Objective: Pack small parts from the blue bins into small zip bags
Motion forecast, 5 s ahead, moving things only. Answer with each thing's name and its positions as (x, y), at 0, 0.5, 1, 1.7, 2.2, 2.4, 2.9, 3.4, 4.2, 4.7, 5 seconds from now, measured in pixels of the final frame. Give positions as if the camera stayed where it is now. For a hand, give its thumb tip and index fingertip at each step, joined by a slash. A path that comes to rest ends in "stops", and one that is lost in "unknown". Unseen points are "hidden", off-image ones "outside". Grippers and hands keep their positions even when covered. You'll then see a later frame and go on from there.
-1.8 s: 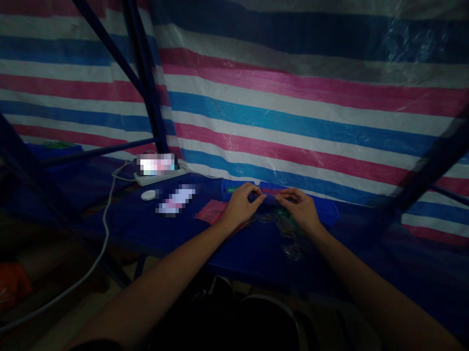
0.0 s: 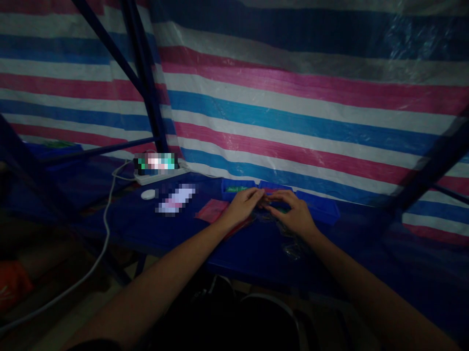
small clear zip bag: (264, 201) (267, 202) (298, 193) hidden hidden hidden hidden hidden hidden hidden hidden
small clear zip bag: hidden hidden hidden (269, 214) (272, 203) stops
left hand: (262, 193)/(268, 197) (268, 205)/(266, 200) (274, 220)/(274, 208) (265, 214)/(269, 214) (271, 202)/(273, 199) (273, 205)/(272, 195) (270, 206)/(269, 196) (267, 210)/(268, 200) (268, 210)/(268, 197) (268, 201)/(269, 191) (269, 203)/(269, 191)
right hand: (269, 207)/(268, 200) (272, 204)/(270, 199) (299, 192)/(294, 190) (293, 195)/(291, 193) (274, 208)/(274, 200) (276, 205)/(277, 199) (274, 207)/(275, 200) (272, 209)/(273, 201) (271, 208)/(271, 201) (276, 200)/(276, 198) (275, 201)/(276, 201)

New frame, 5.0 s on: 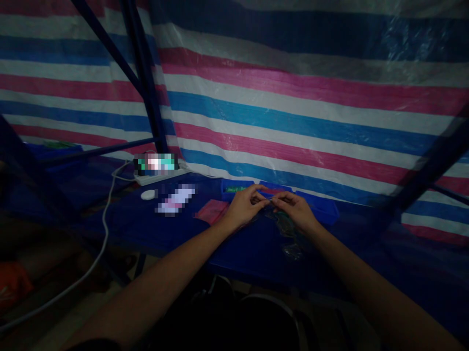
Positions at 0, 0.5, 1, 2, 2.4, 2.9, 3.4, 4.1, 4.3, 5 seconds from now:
small clear zip bag: (270, 200) (269, 200) (271, 198) (271, 200) (271, 196) (309, 195) hidden hidden hidden hidden
small zip bag of green parts: hidden hidden hidden hidden hidden (282, 212) (282, 212) (286, 207) (276, 205) (271, 205)
left hand: (269, 203)/(269, 191) (268, 201)/(268, 193) (269, 202)/(268, 197) (271, 205)/(274, 195) (267, 198)/(271, 198) (275, 225)/(277, 210) (271, 222)/(274, 218) (273, 214)/(275, 204) (276, 212)/(276, 197) (271, 208)/(272, 207)
right hand: (275, 201)/(275, 201) (275, 201)/(274, 196) (275, 200)/(278, 197) (276, 199)/(275, 196) (278, 197)/(277, 190) (307, 191)/(305, 189) (286, 211)/(281, 204) (293, 205)/(287, 201) (285, 204)/(280, 198) (276, 207)/(274, 200)

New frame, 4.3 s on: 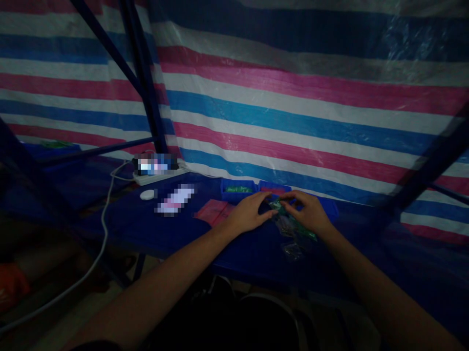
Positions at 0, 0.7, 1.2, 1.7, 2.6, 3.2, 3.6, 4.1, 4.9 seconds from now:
small zip bag of green parts: (276, 205) (271, 204) (273, 200) (268, 197) stops
left hand: (276, 212)/(276, 196) (271, 208)/(272, 207) (269, 201)/(272, 200) (269, 200)/(272, 198) (270, 202)/(273, 199) (270, 202)/(273, 197) (271, 204)/(271, 191) (270, 203)/(270, 189) (267, 201)/(270, 196)
right hand: (285, 203)/(280, 198) (276, 207)/(274, 199) (277, 200)/(280, 196) (279, 197)/(276, 193) (276, 200)/(274, 194) (276, 202)/(273, 194) (274, 205)/(275, 198) (275, 203)/(276, 196) (278, 197)/(278, 192)

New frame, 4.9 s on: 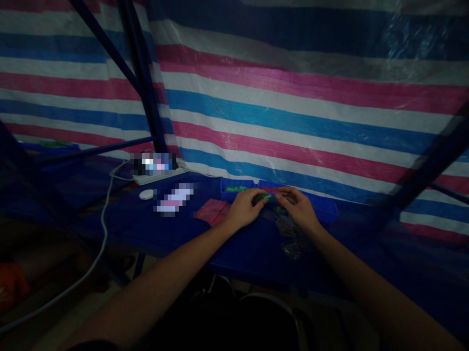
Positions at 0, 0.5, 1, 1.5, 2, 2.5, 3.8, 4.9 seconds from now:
small zip bag of green parts: (268, 198) (267, 197) (273, 198) (267, 196) (266, 199) (274, 196) (266, 195) (299, 201)
left hand: (267, 201)/(270, 195) (268, 202)/(266, 191) (269, 201)/(269, 190) (268, 200)/(269, 196) (268, 203)/(268, 194) (271, 203)/(271, 190) (268, 199)/(271, 202) (265, 216)/(269, 210)
right hand: (278, 197)/(277, 192) (273, 203)/(274, 200) (275, 201)/(277, 196) (279, 195)/(274, 196) (273, 205)/(272, 200) (279, 196)/(281, 195) (275, 198)/(271, 198) (290, 198)/(289, 198)

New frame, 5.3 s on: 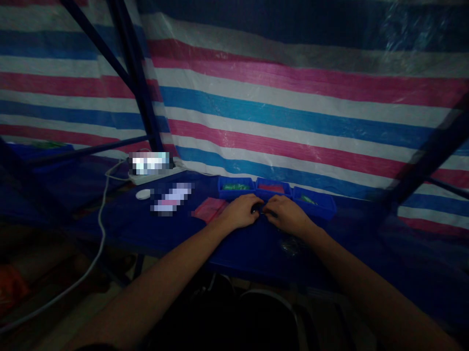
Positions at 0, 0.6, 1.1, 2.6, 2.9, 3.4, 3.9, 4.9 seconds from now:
small clear zip bag: (262, 209) (267, 201) (267, 200) (268, 195) (266, 194) (264, 197) (261, 196) (286, 174)
left hand: (258, 212)/(266, 205) (266, 203)/(267, 203) (266, 201)/(268, 196) (266, 195)/(269, 193) (262, 196)/(264, 194) (271, 205)/(266, 197) (260, 198)/(261, 197) (264, 213)/(263, 204)
right hand: (268, 216)/(262, 214) (270, 202)/(270, 195) (271, 200)/(272, 197) (272, 200)/(271, 198) (274, 198)/(270, 195) (272, 200)/(268, 196) (272, 200)/(266, 192) (288, 187)/(287, 175)

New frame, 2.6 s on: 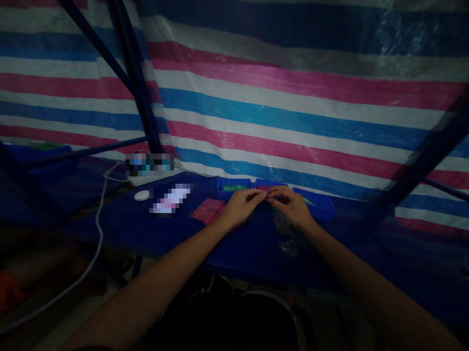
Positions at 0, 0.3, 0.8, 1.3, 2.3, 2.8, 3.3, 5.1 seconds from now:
small clear zip bag: (267, 196) (265, 195) (263, 198) (261, 197) (285, 176) (289, 177) (325, 163) hidden
left hand: (265, 196)/(269, 194) (261, 197)/(263, 195) (270, 206)/(265, 198) (259, 199)/(260, 198) (264, 214)/(262, 205) (254, 211)/(263, 207) (253, 211)/(261, 205) (257, 211)/(266, 209)
right hand: (271, 201)/(270, 199) (273, 199)/(269, 196) (271, 201)/(267, 197) (271, 201)/(265, 193) (287, 188)/(286, 176) (284, 190)/(285, 175) (304, 184)/(325, 163) unknown

